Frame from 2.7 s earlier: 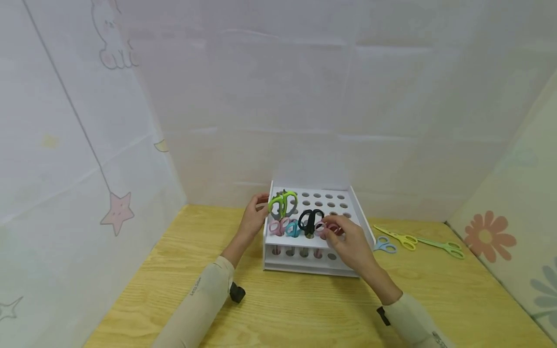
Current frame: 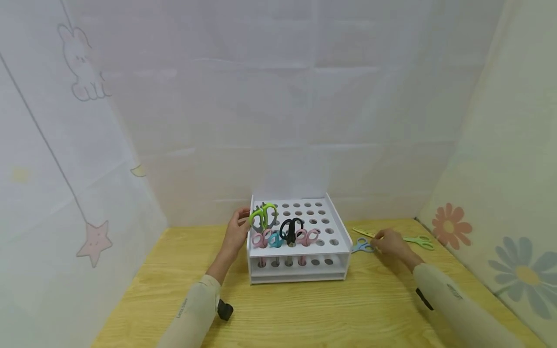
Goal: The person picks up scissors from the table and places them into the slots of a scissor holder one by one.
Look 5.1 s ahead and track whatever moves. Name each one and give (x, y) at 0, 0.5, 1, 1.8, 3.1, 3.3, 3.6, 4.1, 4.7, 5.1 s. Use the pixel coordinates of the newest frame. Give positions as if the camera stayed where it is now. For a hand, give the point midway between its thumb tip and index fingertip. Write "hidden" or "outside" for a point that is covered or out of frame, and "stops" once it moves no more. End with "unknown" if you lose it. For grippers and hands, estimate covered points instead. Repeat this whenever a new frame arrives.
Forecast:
light blue scissors: (359, 247) (358, 247) (361, 246) (367, 239) (370, 214) (356, 215) (339, 223) (330, 230) (321, 237) (321, 237)
right hand: (380, 244) (377, 248) (381, 245) (387, 229) (391, 197) (377, 200) (361, 209) (346, 220) (333, 233) (332, 235)

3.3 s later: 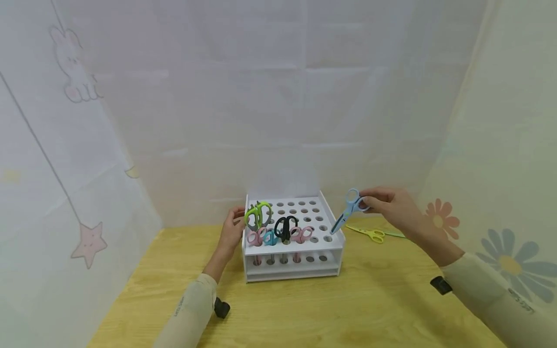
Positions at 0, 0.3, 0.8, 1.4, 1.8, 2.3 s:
light blue scissors: (347, 213) (331, 220) (323, 227) (314, 234) (314, 234) hidden
right hand: (368, 198) (352, 207) (338, 217) (327, 230) (326, 232) unknown

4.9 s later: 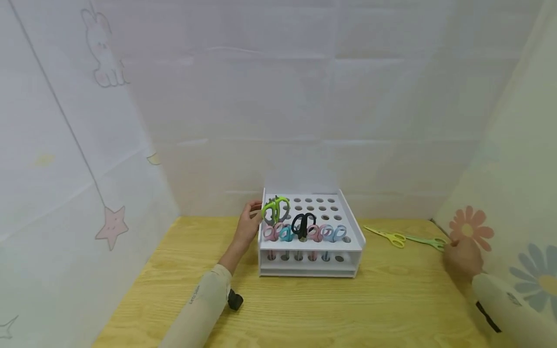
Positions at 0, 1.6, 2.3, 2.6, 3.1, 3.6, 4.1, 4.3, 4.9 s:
pale green scissors: (430, 243) hidden (424, 214) (412, 207) (371, 217) (359, 223) (353, 228) (350, 232) (346, 233)

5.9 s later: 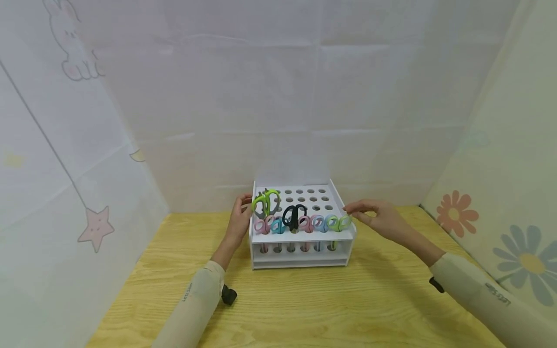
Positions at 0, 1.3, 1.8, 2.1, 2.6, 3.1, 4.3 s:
right hand: (356, 214) (401, 230) (402, 233) (402, 232) (401, 220) (398, 211) unknown

